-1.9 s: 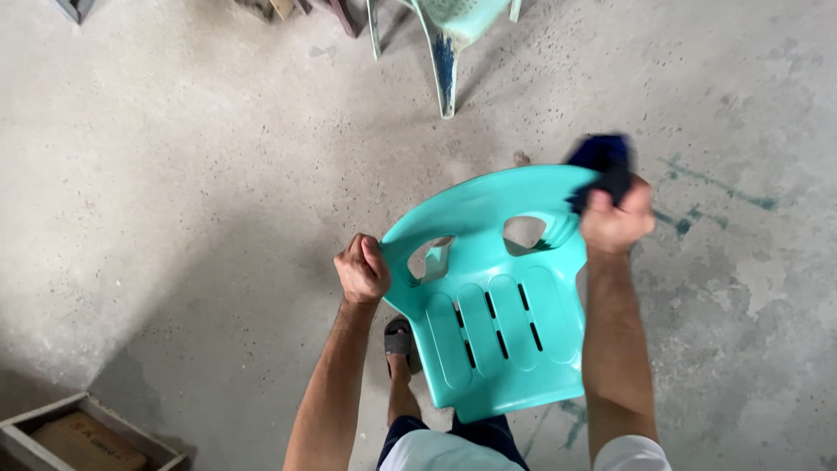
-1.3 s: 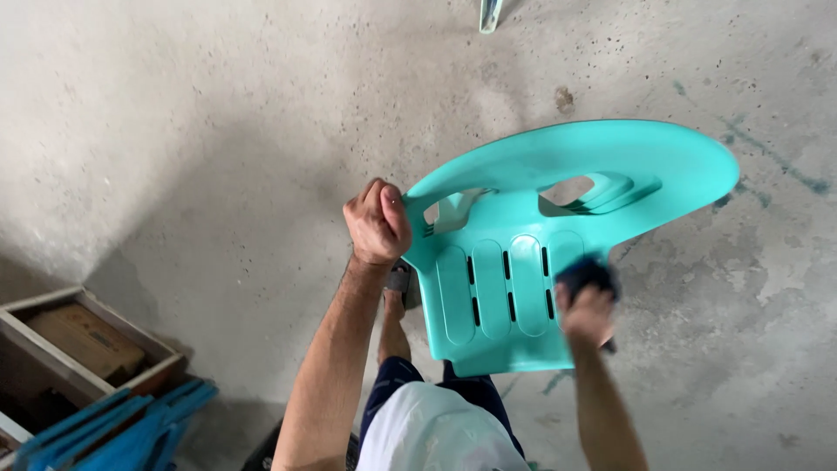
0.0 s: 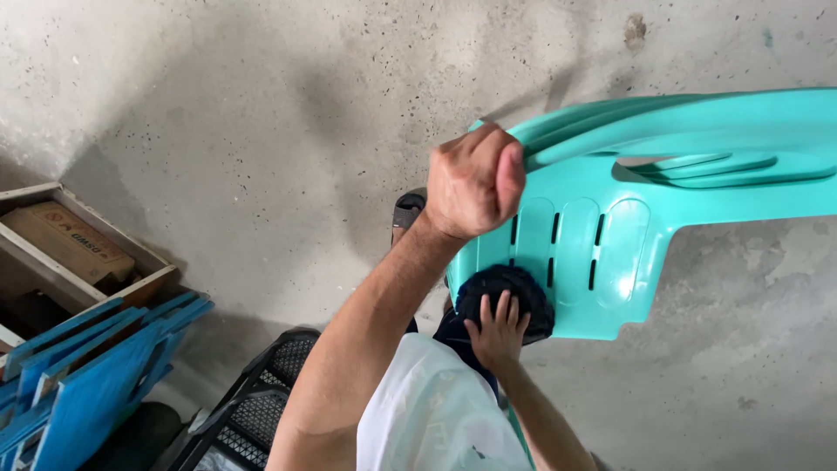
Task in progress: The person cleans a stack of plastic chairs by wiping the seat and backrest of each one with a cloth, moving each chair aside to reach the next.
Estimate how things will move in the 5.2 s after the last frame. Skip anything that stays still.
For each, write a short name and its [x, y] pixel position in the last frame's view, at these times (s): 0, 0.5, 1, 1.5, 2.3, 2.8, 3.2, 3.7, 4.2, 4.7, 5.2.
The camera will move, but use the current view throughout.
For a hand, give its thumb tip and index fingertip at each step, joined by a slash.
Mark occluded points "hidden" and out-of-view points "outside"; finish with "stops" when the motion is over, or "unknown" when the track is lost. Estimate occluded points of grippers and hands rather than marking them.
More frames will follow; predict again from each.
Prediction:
dark blue cleaning cloth: [505, 298] [523, 309] [493, 283] [556, 246] [517, 281] [544, 191] [768, 126] outside [645, 243] [601, 218] [525, 230]
left hand: [511, 142]/[509, 157] [517, 150]/[518, 166] [471, 138]/[474, 150] [462, 133]/[453, 150] [457, 132]/[456, 145] [489, 145]/[490, 160] [500, 144]/[503, 157] [486, 149]/[489, 163] [475, 139]/[473, 156] [478, 141]/[479, 158] [483, 142]/[484, 159]
right hand: [465, 310]/[487, 281] [496, 336]/[504, 305] [454, 301]/[481, 270] [510, 259]/[539, 235] [485, 305]/[494, 271] [506, 192]/[535, 166] [598, 163]/[680, 118] outside [640, 232]/[674, 241] [552, 227]/[588, 201] [491, 239]/[517, 209]

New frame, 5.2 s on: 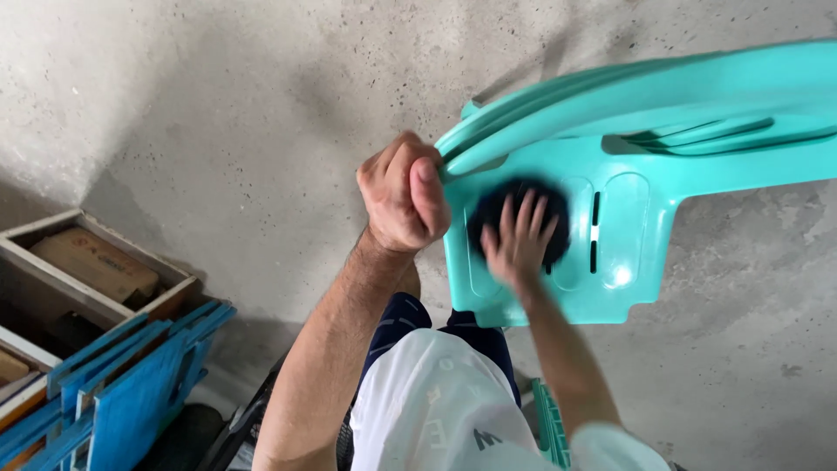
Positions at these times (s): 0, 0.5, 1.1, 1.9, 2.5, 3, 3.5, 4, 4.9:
dark blue cleaning cloth: [519, 220] [507, 265] [477, 246] [517, 230] [520, 184] [445, 216] outside [830, 71] [480, 438]
left hand: [422, 152]/[432, 167] [435, 154]/[442, 164] [430, 149]/[439, 156] [398, 149]/[419, 149] [405, 148]/[412, 155] [437, 174]/[476, 104] [452, 122]/[530, 115] [483, 137]/[534, 95] [459, 319]/[477, 294]
right hand: [484, 232]/[509, 198] [472, 274]/[492, 243] [437, 256]/[464, 230] [481, 252]/[510, 218] [482, 203]/[516, 170] [425, 260]/[456, 201] outside [802, 30]/outside [521, 462]/[512, 442]

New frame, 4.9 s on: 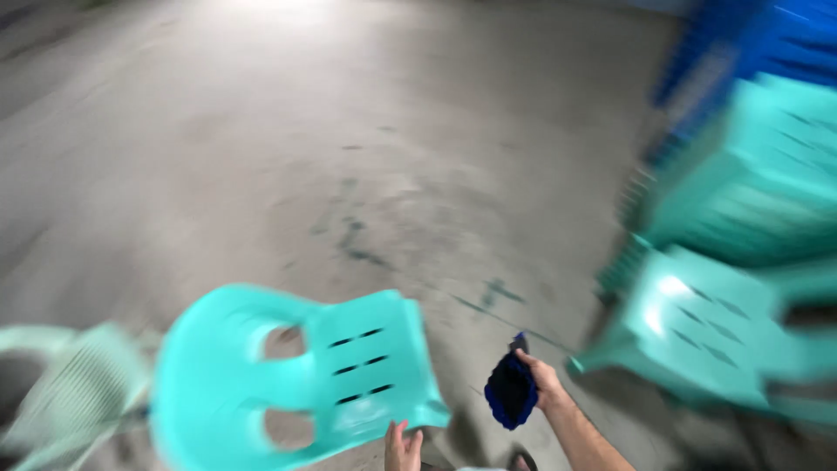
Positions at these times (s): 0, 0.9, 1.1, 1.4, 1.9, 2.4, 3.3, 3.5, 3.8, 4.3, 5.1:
dark blue cleaning cloth: [510, 387] [687, 385] [670, 380] [662, 377] [667, 377] [690, 440] [645, 263] [568, 228] [457, 225] [384, 261] [383, 285]
turquoise plastic chair: [732, 334] [732, 334] [732, 334] [776, 365] [797, 364] outside [504, 219] [423, 240] [351, 308] [311, 362] [329, 367]
left hand: [419, 426]/[402, 414] [610, 328]/[603, 318] [660, 296]/[659, 286] [683, 292]/[698, 269] [690, 288]/[698, 266] [686, 271]/[686, 249] [479, 396]/[470, 376] [467, 415]/[452, 400] [474, 434]/[451, 431] [433, 427]/[423, 429] [412, 429]/[421, 439]
right hand: [516, 348]/[505, 358] [700, 401]/[700, 394] [688, 388]/[674, 393] [686, 379]/[680, 391] [689, 380]/[679, 385] [682, 445]/[696, 441] [645, 260]/[630, 244] [561, 222]/[549, 215] [450, 225]/[432, 223] [375, 268]/[357, 269] [379, 279]/[376, 284]

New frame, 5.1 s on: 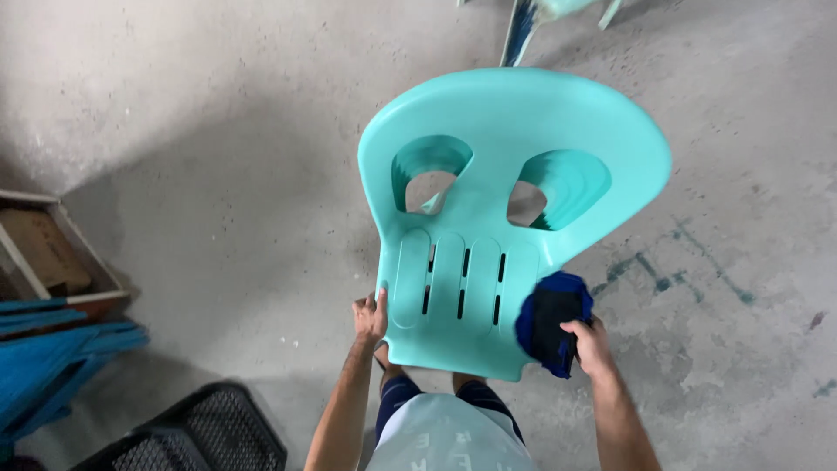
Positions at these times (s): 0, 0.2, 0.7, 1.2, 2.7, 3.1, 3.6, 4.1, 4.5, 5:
dark blue cleaning cloth: [555, 322] [530, 306] [500, 224] [482, 235] [544, 266] [456, 277] [478, 310] [465, 341] [428, 300] [485, 264]
left hand: [385, 289]/[378, 287] [376, 288]/[379, 291] [382, 287]/[378, 293] [388, 286]/[387, 292] [379, 288]/[377, 300] [380, 288]/[379, 293] [364, 303]/[379, 301] [351, 321]/[366, 326] [361, 311]/[370, 313] [389, 262]/[381, 262]
right hand: [564, 323]/[561, 311] [507, 341]/[521, 302] [458, 239]/[476, 213] [443, 263]/[467, 227] [498, 275]/[524, 245] [427, 301]/[432, 266] [451, 323]/[467, 289] [437, 356]/[456, 319] [407, 309]/[430, 279] [444, 278]/[473, 244]

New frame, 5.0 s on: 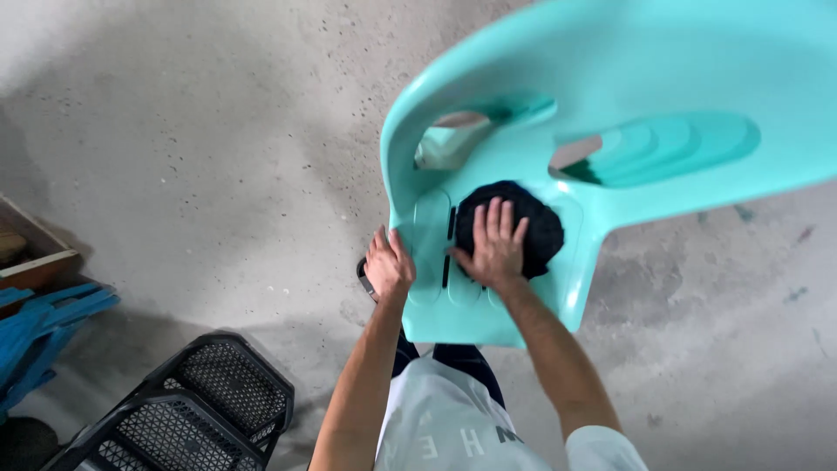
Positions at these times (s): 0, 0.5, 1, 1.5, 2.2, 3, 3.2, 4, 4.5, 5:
dark blue cleaning cloth: [510, 228] [561, 128] [411, 87] [754, 178] [542, 286] [541, 217] [466, 301] [465, 212] [458, 228] [412, 209]
left hand: [394, 231]/[382, 226] [395, 230]/[383, 227] [392, 227]/[387, 226] [387, 230]/[381, 233] [394, 233]/[387, 237] [396, 234]/[388, 236] [398, 234]/[389, 235] [335, 288]/[352, 275] [309, 315]/[332, 310] [307, 330]/[322, 328]
right hand: [460, 244]/[494, 202] [504, 147]/[532, 115] [366, 166]/[351, 86] [735, 171]/[790, 157] [500, 282]/[530, 250] [506, 207]/[549, 185] [437, 303]/[468, 273] [428, 216]/[467, 186] [426, 229]/[467, 204] [387, 247]/[394, 205]

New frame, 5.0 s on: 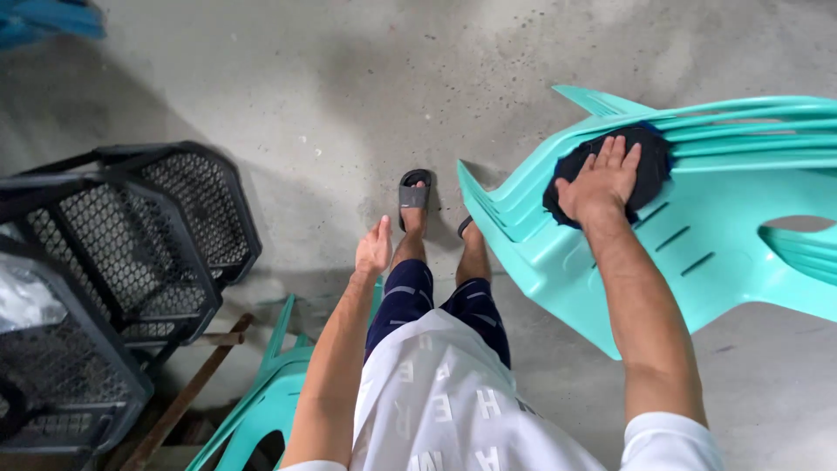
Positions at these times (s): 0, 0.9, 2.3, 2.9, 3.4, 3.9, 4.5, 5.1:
dark blue cleaning cloth: [608, 174] [574, 151] [674, 325] [621, 307] [575, 284] [618, 289] [614, 275] [552, 301]
left hand: [387, 217]/[387, 221] [359, 232]/[361, 234] [613, 290]/[619, 273] [665, 296]/[706, 261] [666, 297]/[717, 277] [678, 305]/[714, 268] [680, 310]/[714, 275] [682, 308]/[726, 281]
right hand: [549, 193]/[584, 156] [525, 175]/[552, 142] [655, 311]/[682, 308] [618, 323]/[620, 298] [570, 301]/[576, 279] [621, 294]/[619, 275] [614, 291]/[612, 269] [552, 306]/[543, 289]

